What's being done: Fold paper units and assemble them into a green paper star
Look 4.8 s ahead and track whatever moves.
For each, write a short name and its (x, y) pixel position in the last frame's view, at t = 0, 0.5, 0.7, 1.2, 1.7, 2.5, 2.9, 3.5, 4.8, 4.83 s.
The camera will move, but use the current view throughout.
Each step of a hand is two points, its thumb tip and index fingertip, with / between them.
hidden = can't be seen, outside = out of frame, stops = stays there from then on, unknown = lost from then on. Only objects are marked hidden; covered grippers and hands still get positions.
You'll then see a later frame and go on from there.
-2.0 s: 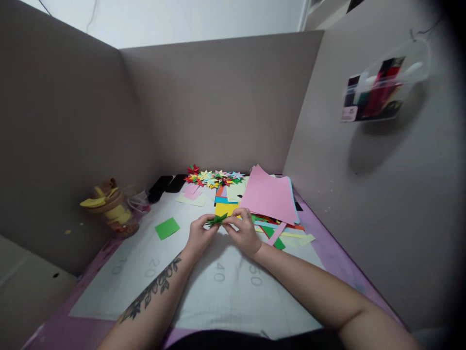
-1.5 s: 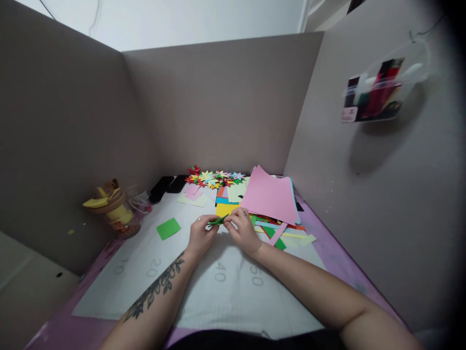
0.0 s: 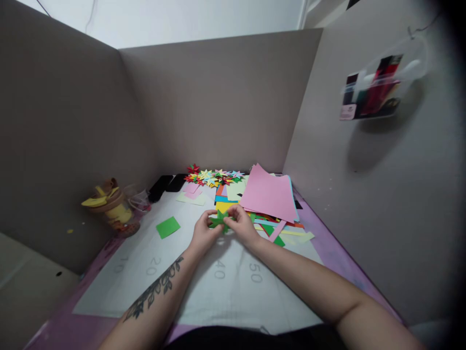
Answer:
right hand: (226, 219)/(228, 213) (227, 222)/(224, 210) (227, 221)/(226, 209) (229, 220)/(228, 211) (225, 224)/(222, 222) (225, 221)/(224, 222) (225, 221)/(224, 223) (227, 222)/(225, 213) (226, 222)/(221, 221) (226, 222)/(221, 221)

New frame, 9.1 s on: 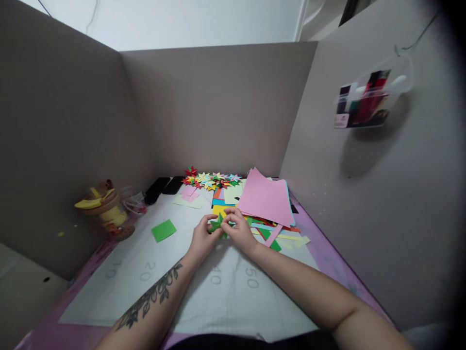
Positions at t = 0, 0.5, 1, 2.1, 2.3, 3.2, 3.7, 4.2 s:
right hand: (224, 224)/(224, 225) (226, 225)/(224, 219) (225, 226)/(223, 215) (225, 227)/(218, 225) (224, 229)/(217, 228) (223, 226)/(222, 228) (220, 228)/(217, 227) (223, 225)/(224, 217)

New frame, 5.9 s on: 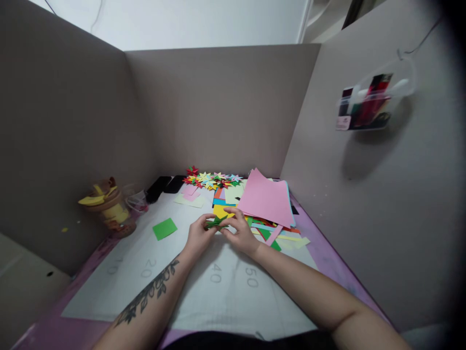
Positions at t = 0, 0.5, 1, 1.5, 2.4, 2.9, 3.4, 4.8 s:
right hand: (223, 229)/(220, 227) (224, 226)/(220, 226) (224, 225)/(223, 228) (223, 224)/(222, 225) (225, 224)/(225, 213) (222, 226)/(223, 210) (230, 224)/(226, 218) (223, 225)/(222, 228)

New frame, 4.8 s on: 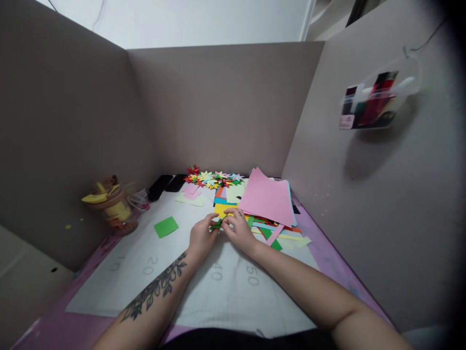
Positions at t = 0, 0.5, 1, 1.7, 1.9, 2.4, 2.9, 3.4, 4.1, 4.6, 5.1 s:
left hand: (216, 229)/(218, 215) (218, 229)/(214, 214) (220, 229)/(218, 214) (223, 230)/(218, 214) (222, 225)/(215, 213) (225, 227)/(217, 214) (222, 226)/(216, 214) stops
right hand: (225, 223)/(223, 227) (222, 226)/(220, 228) (225, 226)/(222, 227) (227, 222)/(230, 210) (227, 219)/(231, 209) (228, 219)/(231, 211) (224, 225)/(222, 223) (226, 222)/(224, 226) (225, 224)/(223, 226) (225, 229)/(220, 229) (226, 226)/(223, 227)

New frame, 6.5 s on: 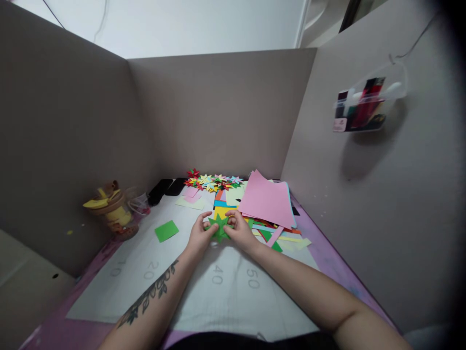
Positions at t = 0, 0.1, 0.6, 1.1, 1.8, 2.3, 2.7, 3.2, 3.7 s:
left hand: (219, 225)/(213, 214) (222, 228)/(214, 215) (222, 231)/(218, 218) (221, 232)/(218, 218) (217, 231)/(219, 219) (217, 231)/(222, 228) (216, 230)/(221, 227) stops
right hand: (225, 226)/(226, 216) (226, 224)/(228, 214) (224, 228)/(221, 226) (224, 229)/(220, 228) (227, 225)/(223, 227) (226, 227)/(221, 227) stops

